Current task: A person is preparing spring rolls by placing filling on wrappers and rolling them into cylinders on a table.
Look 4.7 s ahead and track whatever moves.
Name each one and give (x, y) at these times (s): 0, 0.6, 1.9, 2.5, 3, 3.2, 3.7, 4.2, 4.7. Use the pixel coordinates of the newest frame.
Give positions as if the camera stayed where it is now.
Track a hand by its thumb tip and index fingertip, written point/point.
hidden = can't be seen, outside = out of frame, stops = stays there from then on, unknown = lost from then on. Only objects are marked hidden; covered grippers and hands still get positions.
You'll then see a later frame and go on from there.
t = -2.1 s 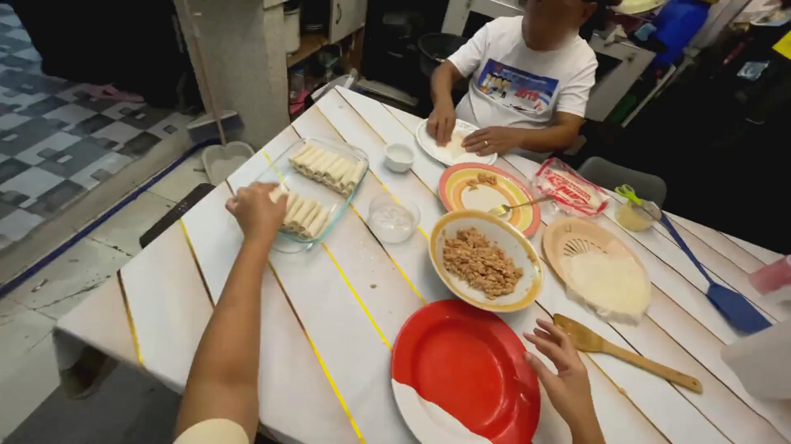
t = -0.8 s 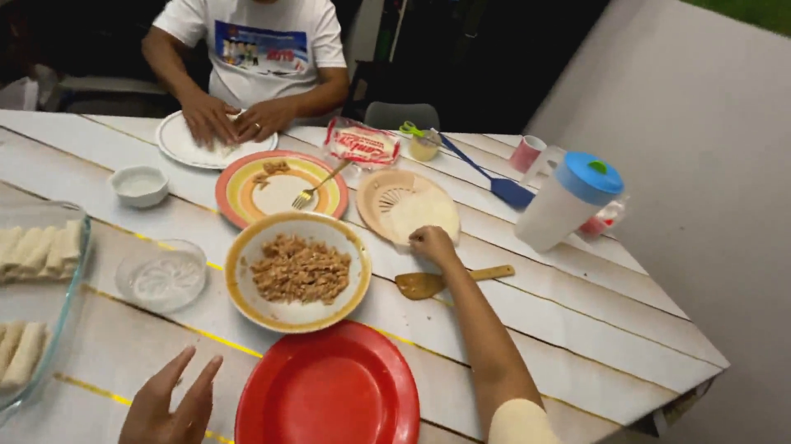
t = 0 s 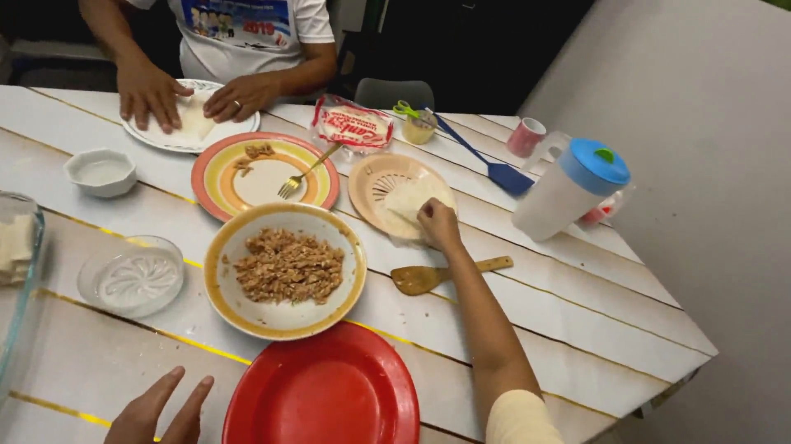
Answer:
thin translucent spring roll wrapper: hidden hidden (410, 216) (412, 211) (419, 184) (439, 200) (453, 329) (368, 438) outside
stack of pale round wrappers: (414, 201) (416, 199) (443, 142) (424, 205) stops
left hand: (188, 413)/(209, 380) (187, 412)/(207, 382) (182, 409)/(202, 380) (200, 407)/(216, 382) (220, 425)/(221, 388) (227, 432)/(224, 389) (264, 425)/(258, 374) outside outside
right hand: (422, 214)/(422, 215) (432, 200)/(424, 193) (430, 145)/(419, 136) (396, 233)/(398, 227) (445, 186)/(442, 187) (469, 170)/(465, 171) (434, 309)/(428, 293) (402, 398)/(386, 375) outside/(363, 400)

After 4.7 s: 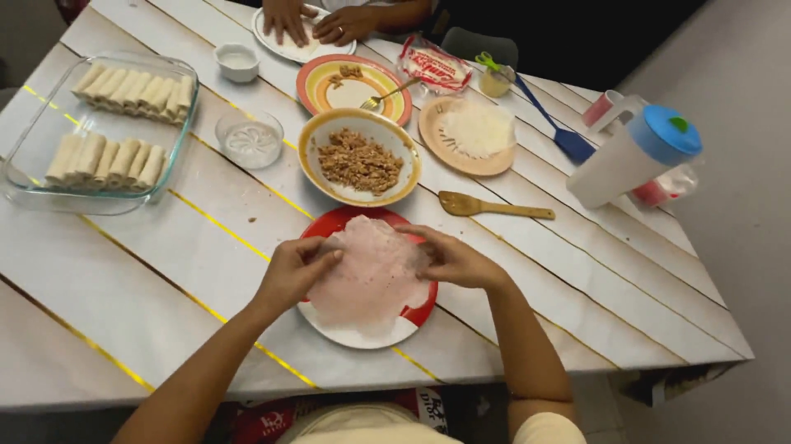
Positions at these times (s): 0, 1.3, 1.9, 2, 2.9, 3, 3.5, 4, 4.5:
thin translucent spring roll wrapper: (366, 276) (384, 278) (382, 315) (389, 308) (377, 304) (377, 291) (370, 281) (365, 275) (365, 275)
left hand: (343, 254)/(344, 251) (347, 288)/(354, 279) (392, 361)/(408, 337) (404, 332)/(409, 326) (363, 267)/(377, 231) (349, 260)/(360, 228) (336, 245)/(348, 219) (314, 216)/(310, 188) (287, 196)/(272, 176)
right hand: (421, 277)/(395, 228) (414, 287)/(416, 271) (435, 298)/(420, 285) (430, 299)/(418, 291) (387, 272)/(384, 245) (385, 258)/(379, 235) (376, 242)/(370, 224) (430, 127)/(420, 117) (409, 101)/(409, 99)

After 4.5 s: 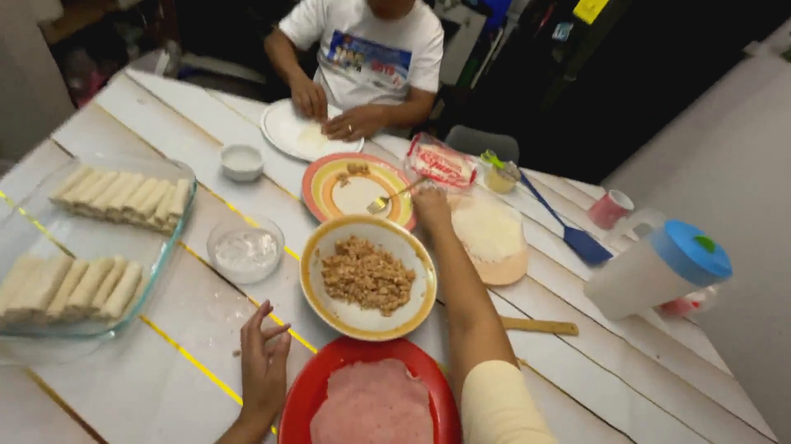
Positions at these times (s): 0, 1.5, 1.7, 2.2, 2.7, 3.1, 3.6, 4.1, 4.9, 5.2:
gold metal fork: (395, 195) (394, 287) (390, 289) (388, 291) (392, 301) (393, 300) (396, 302) (384, 296) (380, 299) (387, 296)
right hand: (416, 205)/(416, 203) (426, 289)/(409, 285) (413, 291)/(403, 291) (407, 289)/(393, 290) (413, 296)/(401, 300) (421, 298)/(407, 301) (426, 298)/(411, 304) (411, 289)/(395, 294) (403, 298)/(391, 304) (412, 295)/(400, 299)

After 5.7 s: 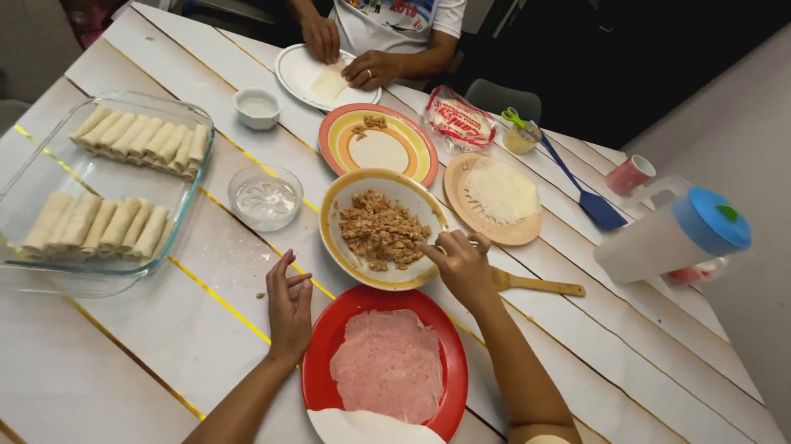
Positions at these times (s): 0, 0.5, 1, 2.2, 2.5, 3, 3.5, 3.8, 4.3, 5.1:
gold metal fork: (412, 244) (405, 244) (412, 238) (424, 259) (421, 256) (416, 255) (423, 272) (424, 281) (447, 351) (490, 384)
small portion of brown filling: hidden hidden hidden hidden hidden hidden (381, 270) (378, 275) (391, 339) (398, 409)
left hand: (306, 279)/(293, 253) (306, 279)/(294, 254) (305, 280)/(294, 254) (306, 280)/(294, 254) (306, 281)/(294, 254) (306, 281)/(294, 254) (319, 283)/(314, 261) (372, 288)/(369, 278) (390, 348)/(387, 340) (390, 404)/(390, 389)
right hand: (436, 246)/(423, 249) (426, 243)/(414, 246) (436, 243)/(420, 243) (455, 261)/(441, 260) (451, 259)/(434, 258) (446, 258)/(427, 256) (456, 277)/(436, 274) (451, 284)/(436, 281) (480, 356)/(465, 349) (507, 388)/(498, 382)

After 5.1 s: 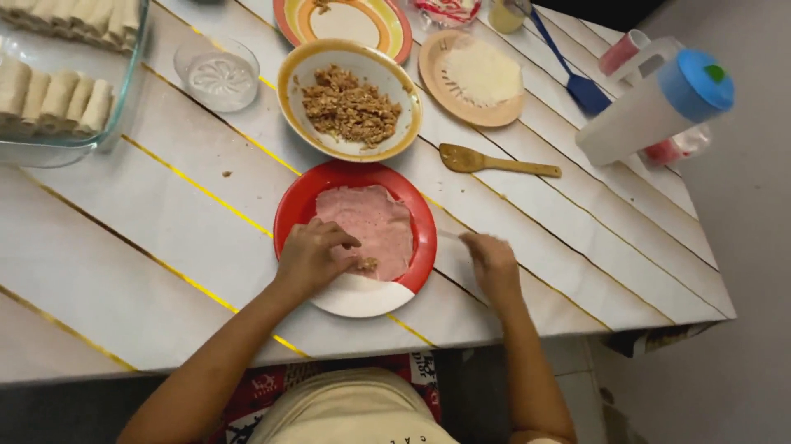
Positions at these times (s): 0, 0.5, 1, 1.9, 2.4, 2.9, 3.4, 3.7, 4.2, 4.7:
gold metal fork: (450, 236) (448, 223) (452, 222) (445, 219) (434, 128) (380, 109) (378, 111) (378, 108) (382, 120) (376, 132)
left hand: (357, 260)/(356, 246) (359, 274)/(361, 254) (361, 273)/(358, 260) (367, 272)/(364, 267) (291, 172)/(285, 143) (282, 175)/(281, 150) stops
right hand: (468, 242)/(460, 238) (442, 236)/(440, 225) (368, 269)/(370, 258) (456, 231)/(456, 206) (453, 156)/(440, 134) (413, 117)/(401, 116) (409, 122)/(395, 120) (409, 121)/(392, 117) (416, 132)/(399, 131) (411, 141)/(392, 142)

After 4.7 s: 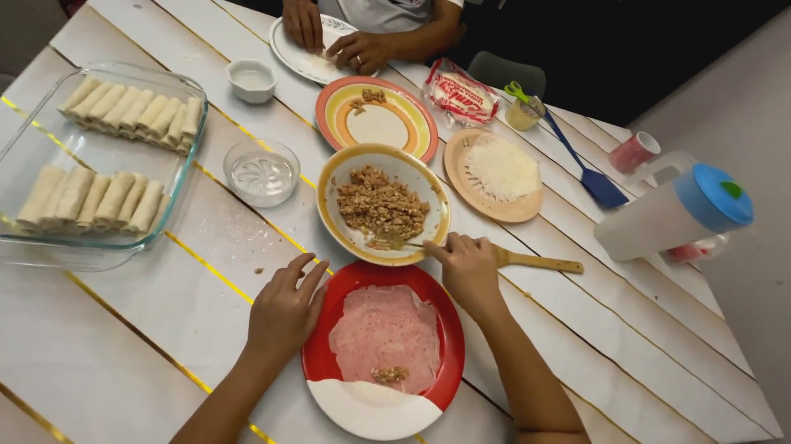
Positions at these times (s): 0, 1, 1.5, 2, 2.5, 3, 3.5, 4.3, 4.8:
gold metal fork: (415, 245) (407, 238) (402, 246) (415, 236) (407, 237) (416, 241) (426, 238) (441, 241) (444, 254)
small portion of brown filling: hidden hidden hidden hidden hidden (371, 237) (375, 240) (387, 242) (390, 246)
left hand: (322, 285)/(325, 262) (317, 283)/(320, 262) (317, 281)/(320, 262) (340, 234)/(336, 227) (341, 227)/(335, 219) (334, 221)/(334, 213) (355, 223)/(356, 219) (377, 235)/(371, 227) (386, 247)/(379, 242)
right hand: (446, 250)/(427, 249) (426, 249)/(416, 245) (435, 255)/(418, 254) (433, 244)/(419, 238) (423, 251)/(414, 241) (432, 249)/(424, 246) (451, 248)/(441, 243) (468, 246)/(454, 246) (461, 260)/(452, 257)

